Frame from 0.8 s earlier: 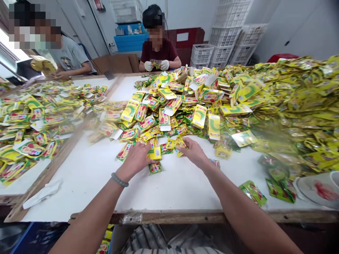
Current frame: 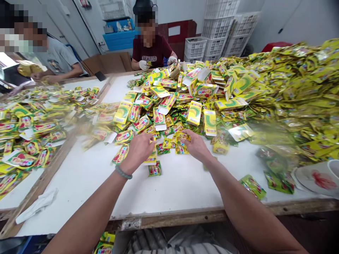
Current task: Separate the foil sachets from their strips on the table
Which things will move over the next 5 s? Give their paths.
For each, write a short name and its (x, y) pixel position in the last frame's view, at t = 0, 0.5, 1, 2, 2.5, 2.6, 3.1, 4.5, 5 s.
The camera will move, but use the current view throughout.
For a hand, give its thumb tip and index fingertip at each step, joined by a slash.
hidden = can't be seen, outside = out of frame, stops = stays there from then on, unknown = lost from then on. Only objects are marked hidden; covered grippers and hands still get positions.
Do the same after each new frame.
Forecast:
small yellow printed carton: (151, 155) (149, 146) (150, 150) hidden hidden hidden hidden (157, 148) (162, 156)
strip of yellow foil sachets: (180, 140) (177, 140) (167, 145) (163, 160) (163, 149) (165, 147) (163, 149) (177, 144) (181, 137)
left hand: (154, 141)/(152, 142) (168, 149)/(167, 146) (155, 144)/(150, 139) (165, 150)/(167, 151) (167, 156)/(161, 143) (165, 153)/(158, 144) (166, 152)/(165, 151) (155, 149)/(152, 139) (166, 155)/(161, 154)
right hand: (181, 139)/(179, 134) (178, 144)/(173, 137) (170, 152)/(163, 145) (168, 162)/(178, 163) (164, 150)/(166, 152) (166, 146)/(169, 146) (165, 150)/(169, 146) (173, 142)/(171, 141) (177, 135)/(178, 136)

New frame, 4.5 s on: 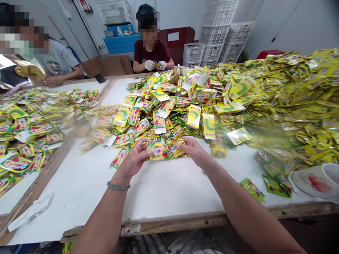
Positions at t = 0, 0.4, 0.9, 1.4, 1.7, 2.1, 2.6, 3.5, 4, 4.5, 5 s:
small yellow printed carton: (157, 151) (162, 159) (163, 157) (161, 156) (161, 157) (161, 158) (164, 161) (164, 161) hidden hidden hidden
strip of yellow foil sachets: (177, 147) (182, 141) (180, 144) (178, 146) (177, 147) (183, 140) (173, 147) hidden hidden hidden hidden
strip of yellow and green foil sachets: hidden hidden hidden hidden hidden hidden hidden hidden (181, 147) (178, 148) (172, 145)
left hand: (156, 152)/(152, 142) (166, 158)/(162, 157) (166, 153)/(161, 153) (165, 153)/(164, 149) (165, 153)/(165, 149) (166, 154)/(165, 149) (169, 155)/(167, 149) (171, 153)/(169, 151) unknown
right hand: (174, 145)/(172, 144) (178, 138)/(179, 139) (177, 143)/(177, 142) unknown

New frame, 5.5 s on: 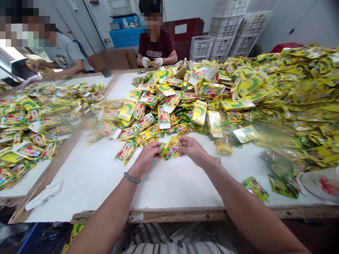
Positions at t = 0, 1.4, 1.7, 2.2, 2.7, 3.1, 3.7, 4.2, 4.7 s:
small yellow printed carton: (126, 150) (140, 141) (166, 156) (166, 149) (171, 156) (170, 159) (167, 157) (165, 158) (167, 155)
strip of yellow and green foil sachets: (170, 148) (176, 144) (180, 142) (178, 143) (184, 139) (179, 142) (176, 143) hidden hidden
left hand: (164, 150)/(164, 145) (147, 147)/(141, 133) (158, 156)/(165, 148) (170, 152)/(159, 146) (173, 152)/(172, 149) (174, 152)/(173, 149) (172, 150)/(169, 144) stops
right hand: (172, 147)/(176, 145) (173, 145)/(175, 145) (179, 141)/(180, 143) (172, 146)/(172, 144) (177, 140)/(178, 138) (175, 146)/(176, 145) (176, 143)/(176, 140) (173, 144)/(173, 150) (171, 146)/(172, 147)

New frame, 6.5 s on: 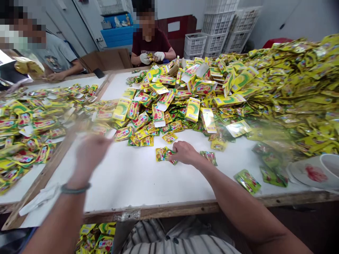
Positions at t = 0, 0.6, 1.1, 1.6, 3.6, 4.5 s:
small yellow printed carton: (158, 115) (158, 115) (158, 115) (158, 115) (158, 115) (169, 128)
strip of green and red foil sachets: (171, 155) (168, 148) (165, 148) (168, 142) (171, 139) (186, 130)
left hand: (114, 137)/(107, 146) (167, 147)/(164, 150) (165, 146)/(163, 145) (159, 141)/(154, 141) unknown
right hand: (169, 158)/(176, 154) (166, 149)/(170, 147) (165, 143)/(170, 141) (166, 138)/(169, 140) (167, 140)/(170, 143) (183, 128)/(183, 130)

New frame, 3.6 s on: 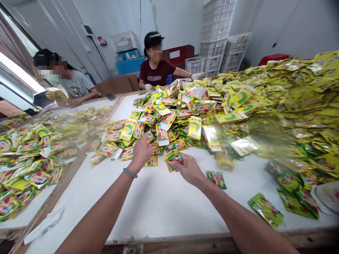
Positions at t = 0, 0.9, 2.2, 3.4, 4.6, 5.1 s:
small yellow printed carton: (162, 133) (172, 147) (169, 171) (166, 176) (110, 167) (110, 167)
strip of green and red foil sachets: (174, 159) (190, 149) (185, 153) hidden hidden hidden
strip of lime-green foil sachets: hidden hidden hidden hidden (166, 156) (168, 165)
right hand: (170, 160)/(173, 163) (186, 148)/(186, 149) (178, 152)/(177, 149) (171, 162)/(169, 163) (175, 156)/(174, 156) (171, 161)/(174, 159)

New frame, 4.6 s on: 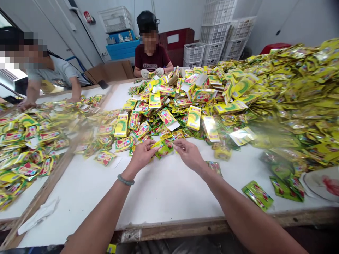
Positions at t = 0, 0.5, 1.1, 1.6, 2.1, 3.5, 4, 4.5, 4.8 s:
small yellow printed carton: (168, 119) (168, 119) (168, 119) (168, 119) (168, 119) (164, 165) (166, 164) (162, 164) (160, 167)
strip of lime-green foil sachets: (163, 147) (165, 155) (170, 165) (166, 156) (165, 158) (177, 148) (175, 152) (171, 150) (169, 151)
right hand: (173, 146)/(172, 146) (169, 152)/(172, 149) (170, 158)/(169, 153) (167, 156)/(173, 155) (165, 155)/(167, 152) (172, 151)/(173, 148) (174, 156)/(173, 154) (172, 150)/(173, 150) (169, 153)/(172, 153)

